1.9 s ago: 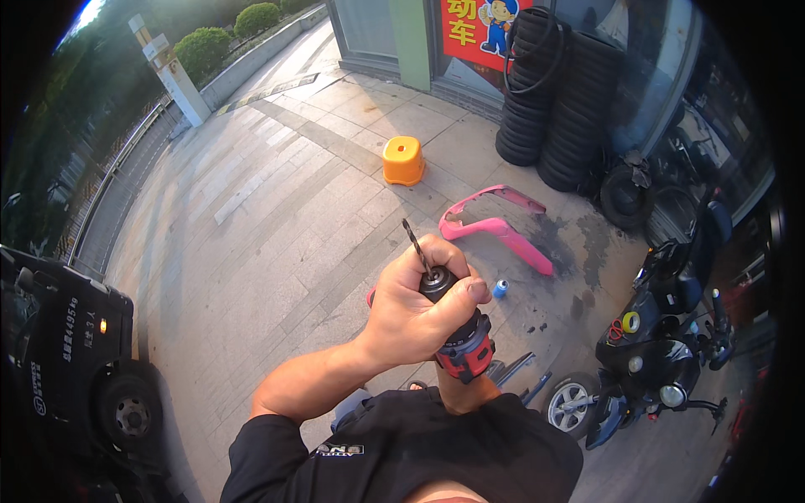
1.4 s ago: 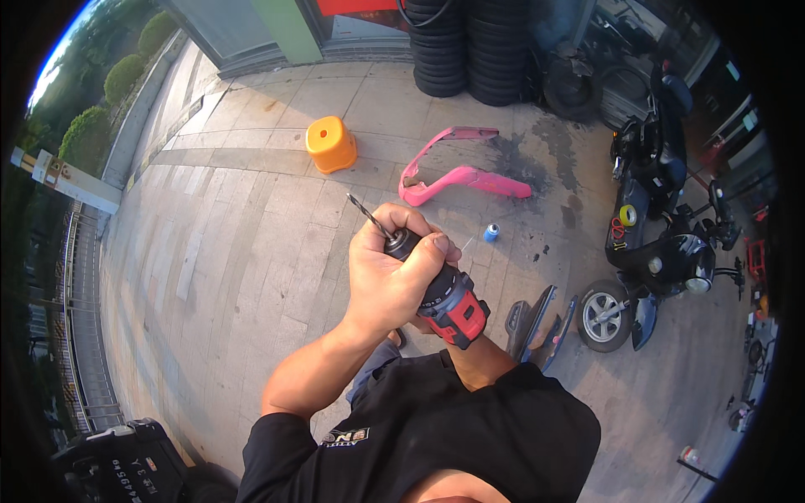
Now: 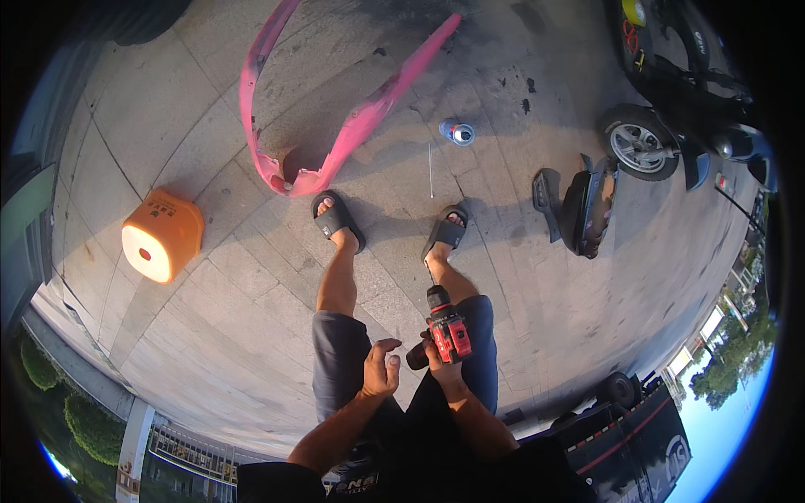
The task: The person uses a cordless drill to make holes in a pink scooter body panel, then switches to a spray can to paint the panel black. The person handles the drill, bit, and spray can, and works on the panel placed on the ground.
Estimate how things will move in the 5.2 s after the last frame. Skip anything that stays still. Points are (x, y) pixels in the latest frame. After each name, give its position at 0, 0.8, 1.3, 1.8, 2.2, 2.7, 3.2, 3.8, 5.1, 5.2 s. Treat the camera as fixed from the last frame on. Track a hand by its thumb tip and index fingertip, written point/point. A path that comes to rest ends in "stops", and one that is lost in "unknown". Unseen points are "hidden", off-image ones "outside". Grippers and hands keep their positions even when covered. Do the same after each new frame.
red and black cordless drill: (447, 332) (419, 173) (388, 181) (369, 176) (367, 170) (363, 172) (366, 171) (370, 170) (376, 170) (379, 174)
pink scooter body panel: (355, 128) (359, 96) (338, 85) (355, 82) (355, 79) (350, 76) (349, 75) stops
left hand: (396, 355)/(394, 343) (329, 144)/(303, 99) (304, 141)/(292, 109) (325, 134)/(312, 98) (327, 128)/(315, 94) (322, 128)/(311, 95) (321, 128)/(314, 94) (311, 128)/(308, 90) (319, 129)/(313, 94) (319, 129)/(313, 96)
right hand: (426, 341)/(430, 323) (407, 192)/(409, 176) (380, 200)/(381, 181) (360, 194)/(359, 177) (357, 188)/(354, 171) (351, 190)/(352, 172) (354, 190)/(353, 171) (359, 189)/(357, 170) (363, 188)/(359, 168) (366, 190)/(364, 174)

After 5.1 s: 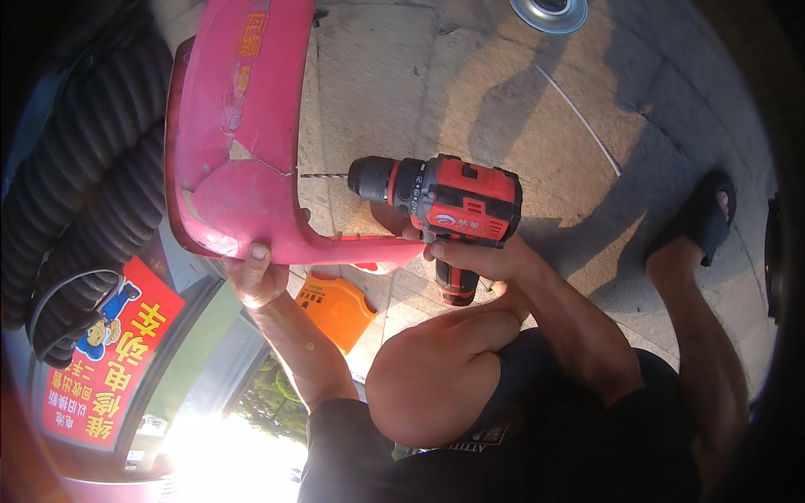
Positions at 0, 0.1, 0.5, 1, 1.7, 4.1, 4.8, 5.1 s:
red and black cordless drill: (453, 199) (466, 200) (511, 238) (419, 435) (435, 484) (511, 493) (517, 501) (524, 497)
pink scooter body panel: (240, 133) (242, 133) (253, 145) stops
left hand: (257, 249)/(239, 194) (254, 251)/(241, 196) (290, 320)/(322, 227) (150, 431)/(200, 455) outside outside outside outside
right hand: (435, 255)/(416, 217) (449, 252)/(436, 219) (473, 291)/(458, 267) (383, 282)/(380, 293) (416, 355)/(391, 324) (470, 262)/(473, 287) (473, 251)/(470, 286) (476, 245)/(471, 283)

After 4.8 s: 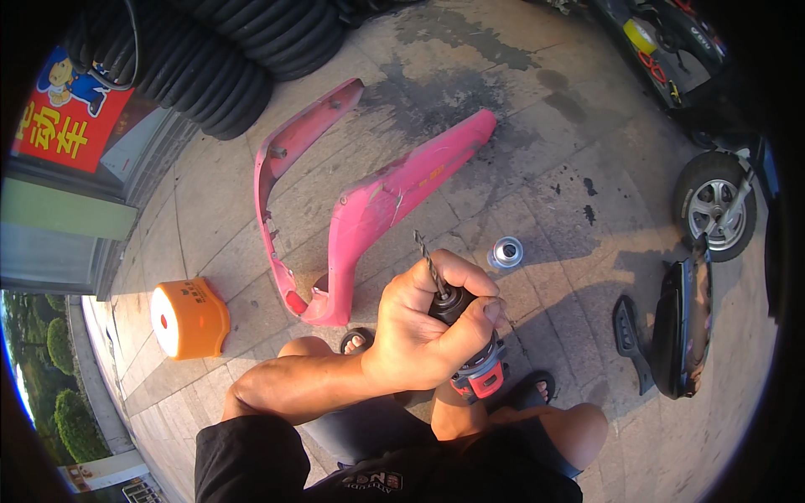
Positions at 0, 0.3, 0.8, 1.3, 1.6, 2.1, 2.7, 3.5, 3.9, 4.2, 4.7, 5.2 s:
red and black cordless drill: (474, 358) (477, 356) (471, 351) (476, 303) (439, 307) (414, 306) (409, 302) stops
pink scooter body panel: (384, 200) (384, 200) (384, 200) (384, 200) (385, 190) (373, 185) (380, 185) (374, 182) stops
left hand: (491, 310)/(484, 298) (491, 306)/(481, 294) (481, 292)/(475, 283) (418, 253)/(386, 191) (328, 227)/(320, 187) (325, 234)/(322, 199) (333, 229)/(336, 200) (327, 225)/(328, 195) (321, 226)/(326, 193) (320, 227)/(324, 193) unknown
right hand: (457, 290)/(447, 302) (460, 288)/(448, 300) (465, 287)/(452, 301) (433, 304)/(436, 281) (413, 320)/(419, 296) (391, 321)/(392, 304) (389, 317)/(388, 298) stops

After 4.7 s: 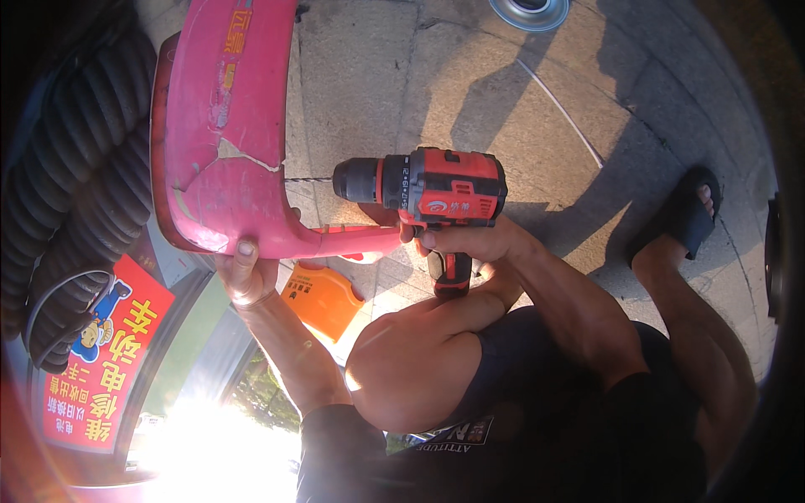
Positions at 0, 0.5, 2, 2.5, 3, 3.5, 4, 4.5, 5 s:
red and black cordless drill: (441, 186) (441, 188) (440, 188) (439, 188) (431, 190) (436, 190) (466, 194) (487, 176) (457, 160)
right hand: (424, 243)/(405, 217) (422, 244)/(403, 217) (421, 244)/(404, 215) (421, 242)/(403, 215) (414, 246)/(395, 217) (418, 244)/(403, 217) (446, 245)/(431, 218) (463, 233)/(444, 201) (442, 219)/(420, 186)

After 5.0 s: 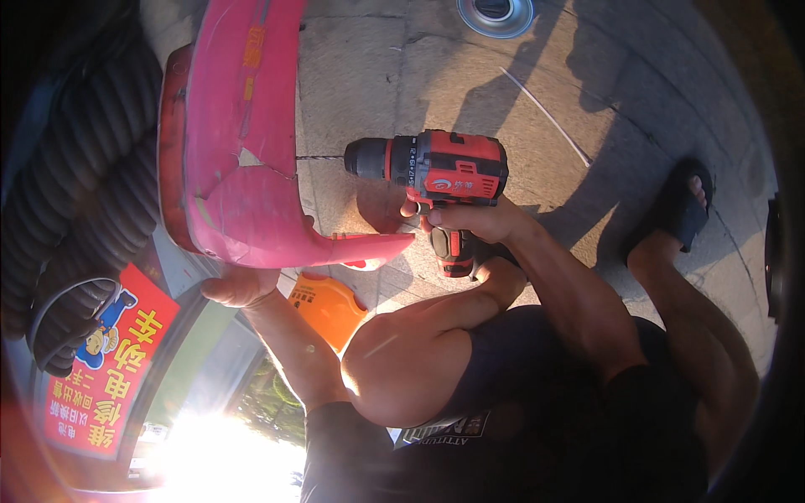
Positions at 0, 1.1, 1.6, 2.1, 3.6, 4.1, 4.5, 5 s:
red and black cordless drill: (447, 166) (423, 175) stops
pink scooter body panel: (245, 143) (222, 148) stops
left hand: (203, 279)/(211, 201) (225, 139)/(288, 136) (223, 144)/(287, 138) (227, 142)/(287, 139) (234, 146)/(290, 135) stops
right hand: (433, 222)/(413, 191) (416, 226)/(391, 188) (418, 227)/(391, 189) (418, 228)/(390, 191) (411, 224)/(393, 199) stops

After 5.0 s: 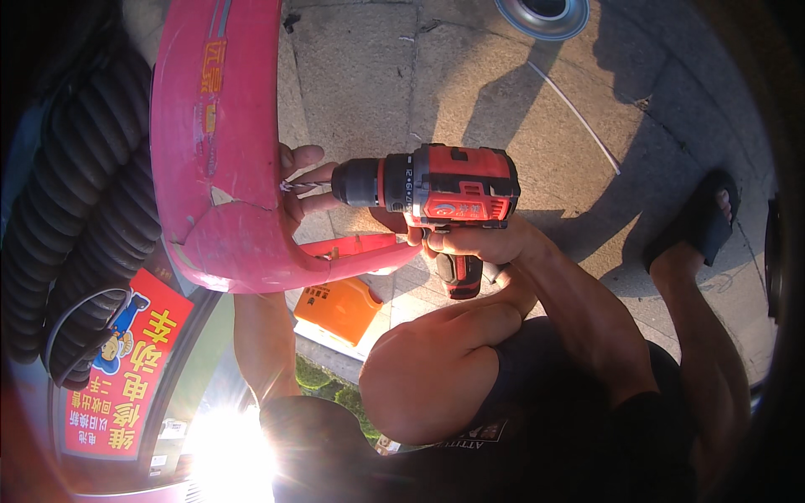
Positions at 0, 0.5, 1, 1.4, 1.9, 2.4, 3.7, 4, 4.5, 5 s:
red and black cordless drill: (448, 186) (448, 187) (443, 188) (441, 189) (446, 191) (501, 187) (649, 90) (653, 101) stops
pink scooter body panel: (218, 171) (218, 172) (237, 171) (239, 176) (243, 181) (233, 181) (271, 117) (250, 160) (241, 137) (244, 147)
left hand: (226, 174)/(288, 151) (228, 169)/(289, 150) (272, 170)/(303, 153) (258, 179)/(284, 164) (286, 211)/(306, 175) (260, 183)/(299, 173) (233, 285)/(239, 251) (261, 368)/(253, 326) (242, 393)/(200, 339) (274, 267)/(205, 249)
right hand: (430, 245)/(409, 217) (429, 245)/(408, 221) (424, 247)/(398, 217) (425, 254)/(402, 219) (427, 249)/(408, 223) (485, 246)/(457, 212) (626, 141)/(652, 106) (327, 358)/(313, 335) (342, 153)/(337, 132) (311, 168)/(313, 155)

